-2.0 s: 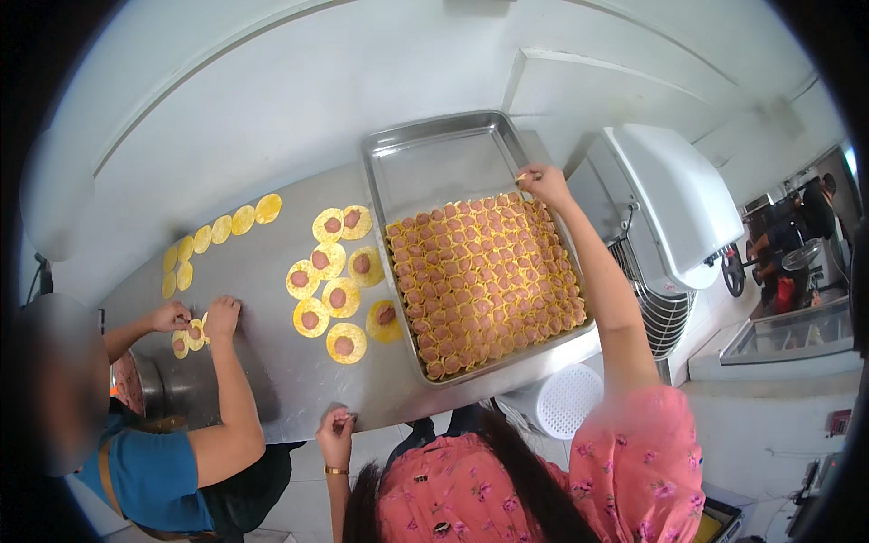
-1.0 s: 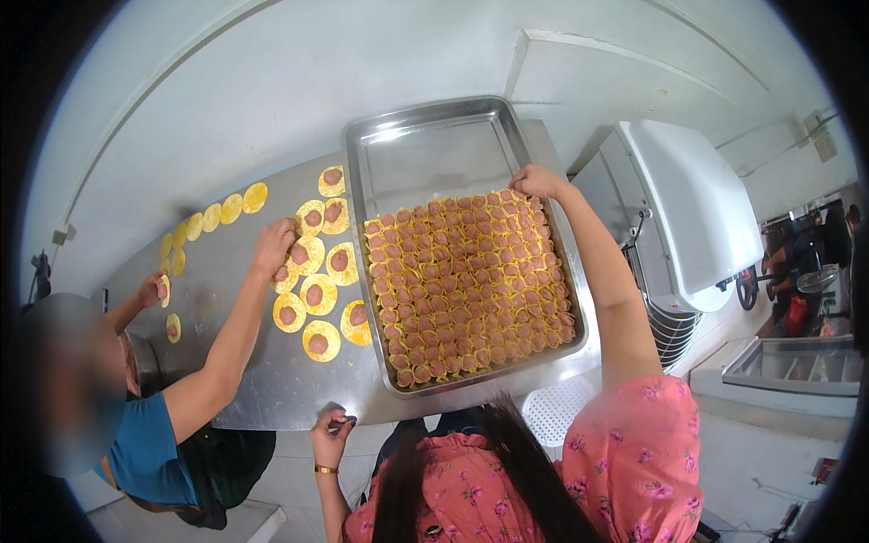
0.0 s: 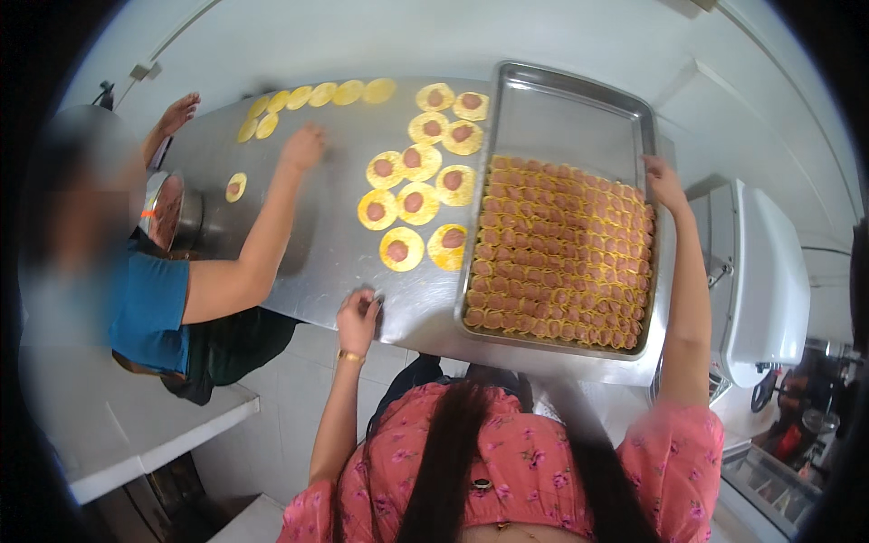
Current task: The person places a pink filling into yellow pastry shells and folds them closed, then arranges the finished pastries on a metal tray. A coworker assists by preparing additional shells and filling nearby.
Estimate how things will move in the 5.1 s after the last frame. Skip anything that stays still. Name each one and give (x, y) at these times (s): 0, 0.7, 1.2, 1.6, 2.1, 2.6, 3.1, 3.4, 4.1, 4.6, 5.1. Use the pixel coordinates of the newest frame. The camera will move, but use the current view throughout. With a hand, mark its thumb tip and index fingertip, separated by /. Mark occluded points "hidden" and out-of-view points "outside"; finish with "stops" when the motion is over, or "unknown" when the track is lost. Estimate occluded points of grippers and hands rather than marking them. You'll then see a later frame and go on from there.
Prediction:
yellow pastry wrapper with pink filling: (401, 248) (401, 248) (398, 271) (403, 277) (408, 280) (408, 278) (409, 280) (413, 294) (416, 304) stops
left hand: (375, 303)/(371, 297) (375, 281)/(369, 275) (377, 284)/(376, 264) (388, 286)/(386, 270) (387, 283)/(389, 270) (388, 280)/(387, 274) (390, 291)/(387, 283) (396, 304)/(394, 297) (409, 314)/(405, 299) stops
right hand: (649, 175)/(640, 158) (410, 273)/(409, 264) (409, 274)/(407, 261) (413, 284)/(409, 272) (413, 281)/(409, 273) (413, 277)/(410, 269) (418, 291)/(417, 272) (419, 305)/(414, 278) (424, 311)/(416, 294) stops

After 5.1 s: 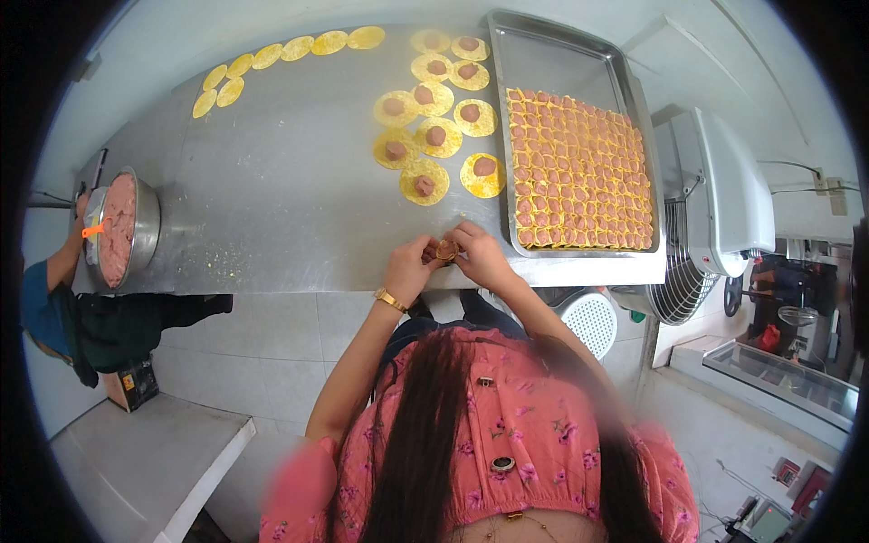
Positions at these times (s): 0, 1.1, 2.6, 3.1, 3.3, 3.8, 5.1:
yellow pastry wrapper with pink filling: (444, 250) (449, 242) (437, 233) (559, 150) (630, 105) hidden hidden
left hand: (443, 259)/(436, 247) (447, 249)/(437, 241) (431, 243)/(425, 232) (385, 266)/(383, 258) (376, 269)/(376, 262) (403, 307)/(397, 298) (415, 303)/(411, 293)
right hand: (458, 255)/(446, 234) (458, 251)/(451, 231) (445, 244)/(437, 220) (561, 164)/(556, 144) (626, 113)/(624, 100) (614, 114)/(610, 111) (614, 116)/(611, 114)

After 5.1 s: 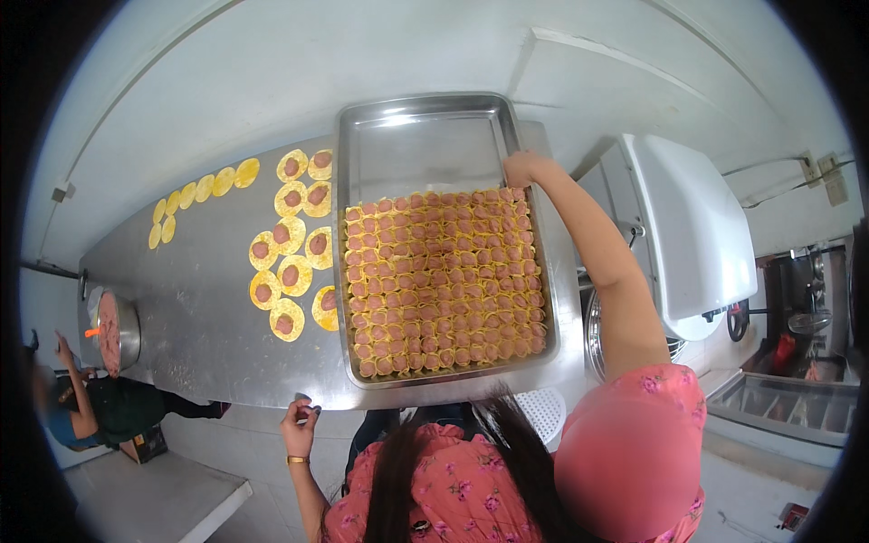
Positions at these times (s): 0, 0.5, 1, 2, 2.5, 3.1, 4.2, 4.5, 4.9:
left hand: (313, 412)/(308, 404) (311, 412)/(306, 407) (309, 406)/(307, 402) (283, 367)/(282, 362) stops
right hand: (512, 182)/(513, 179) (512, 187)/(509, 182) (515, 177)/(506, 175) (401, 188)/(397, 190) (397, 194)/(397, 194) (398, 195)/(401, 194) (420, 191)/(424, 187) (429, 187)/(439, 183) (438, 189)/(444, 184)

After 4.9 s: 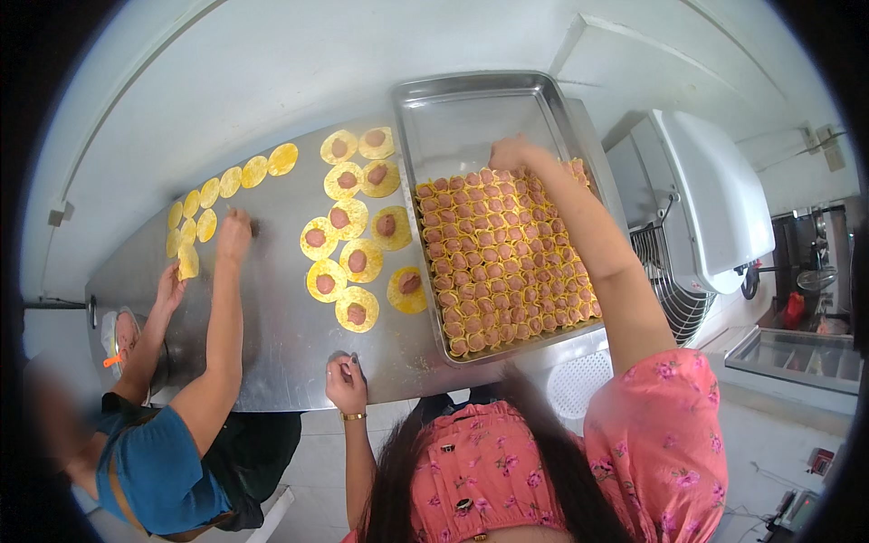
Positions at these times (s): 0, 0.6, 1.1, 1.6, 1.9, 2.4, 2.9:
right hand: (496, 164)/(497, 160) (507, 163)/(508, 156) (508, 161)/(514, 156) (505, 157)/(525, 157) (506, 154)/(528, 158) (514, 154)/(536, 152) (520, 152)/(543, 150)

